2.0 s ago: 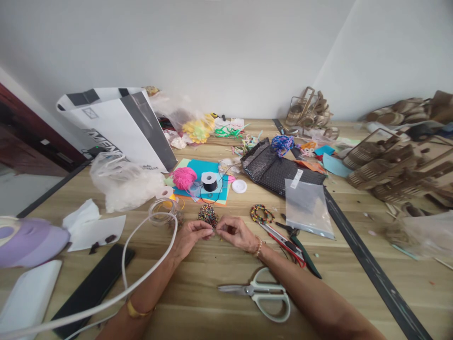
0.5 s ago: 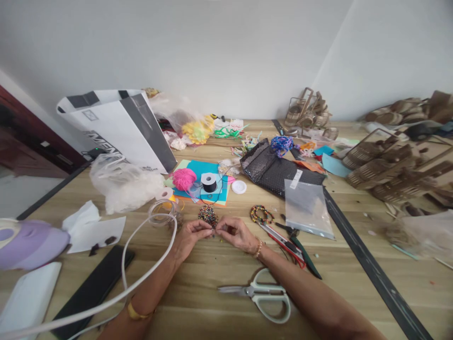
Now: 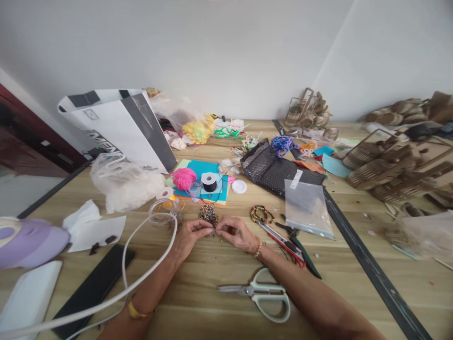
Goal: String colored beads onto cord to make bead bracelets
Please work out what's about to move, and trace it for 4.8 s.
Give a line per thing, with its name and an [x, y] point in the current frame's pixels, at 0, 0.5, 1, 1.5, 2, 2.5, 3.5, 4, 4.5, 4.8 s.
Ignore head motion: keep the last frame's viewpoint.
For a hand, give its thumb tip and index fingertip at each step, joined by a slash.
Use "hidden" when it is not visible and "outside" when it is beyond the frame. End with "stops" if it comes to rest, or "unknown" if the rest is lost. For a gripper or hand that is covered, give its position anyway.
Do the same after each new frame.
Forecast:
left hand: [212, 230]/[212, 228] [212, 230]/[213, 228] [213, 231]/[213, 229] [215, 233]/[214, 231] [215, 234]/[212, 233] [214, 233]/[212, 234] [215, 232]/[214, 235] [215, 231]/[213, 234] [207, 228]/[208, 230] [202, 232]/[207, 233]
right hand: [216, 232]/[217, 235] [216, 233]/[216, 236] [216, 233]/[216, 235] [215, 233]/[216, 235] [216, 235]/[215, 236] [216, 235]/[216, 236] [218, 236]/[216, 232] [216, 235]/[216, 235] [223, 221]/[222, 223] [221, 224]/[220, 225]

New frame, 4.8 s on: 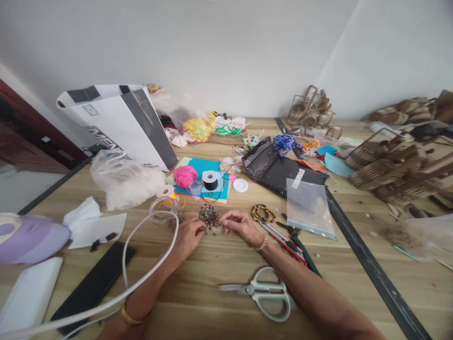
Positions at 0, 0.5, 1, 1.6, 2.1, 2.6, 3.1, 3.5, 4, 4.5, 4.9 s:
left hand: [203, 231]/[208, 232] [205, 230]/[209, 234] [213, 227]/[213, 228] stops
right hand: [222, 223]/[221, 223] [220, 227]/[219, 225] [218, 226]/[218, 228] [218, 230]/[216, 232] stops

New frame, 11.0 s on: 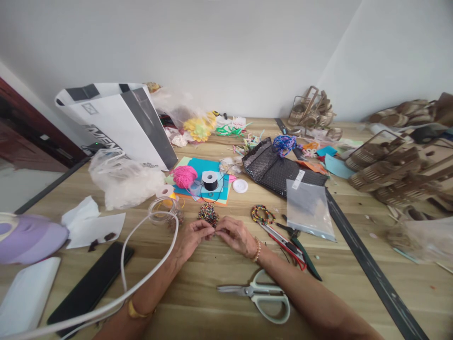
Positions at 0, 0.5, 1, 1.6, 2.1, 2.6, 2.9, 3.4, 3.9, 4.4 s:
left hand: [216, 230]/[213, 232] [216, 228]/[214, 233] [214, 228]/[214, 231] [214, 230]/[213, 232] [198, 260]/[203, 263] [200, 252]/[204, 257] [205, 238]/[209, 243] [213, 229]/[211, 226] stops
right hand: [217, 233]/[215, 234] [216, 234]/[215, 233] [220, 227]/[218, 226] [217, 230]/[216, 233] [219, 229]/[217, 232] [219, 226]/[219, 230] [221, 225]/[220, 228] [219, 230]/[217, 233] stops

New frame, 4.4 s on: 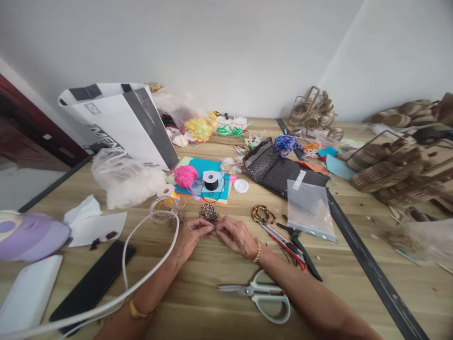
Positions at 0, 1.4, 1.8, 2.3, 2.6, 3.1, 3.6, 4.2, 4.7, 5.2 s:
thin black beading cord: [217, 228] [217, 227] [217, 227] [216, 226] [216, 226] [216, 228] [216, 227] [216, 227] [221, 222] [225, 221]
left hand: [215, 228]/[212, 227] [215, 229]/[215, 228] [215, 231]/[213, 229] [215, 229]/[213, 226] [214, 229]/[213, 227] [215, 231]/[213, 231] [214, 227]/[212, 231] [214, 228]/[214, 232] [204, 221]/[207, 223] [200, 228]/[206, 231]
right hand: [219, 232]/[217, 235] [219, 231]/[217, 233] [218, 232]/[216, 234] [219, 230]/[213, 229] [217, 232]/[213, 230] [217, 233]/[213, 231] [218, 233]/[215, 227] [217, 230]/[217, 231] [222, 223]/[221, 226] [226, 217]/[227, 221]

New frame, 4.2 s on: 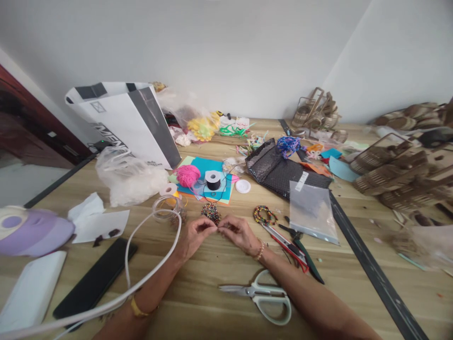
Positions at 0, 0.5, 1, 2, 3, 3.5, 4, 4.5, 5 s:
thin black beading cord: [218, 227] [223, 222] [227, 221] [226, 222] [226, 221] [225, 220] [219, 225] stops
left hand: [216, 228]/[216, 231] [206, 220]/[209, 223] [202, 228]/[208, 231] [205, 228]/[208, 230] [204, 229]/[209, 229] [207, 228]/[212, 229] [215, 225]/[214, 227] stops
right hand: [219, 229]/[219, 231] [224, 223]/[223, 225] [229, 217]/[229, 221] [227, 219]/[227, 223] [227, 220]/[227, 223] [226, 220]/[226, 223] [222, 228]/[221, 231] stops

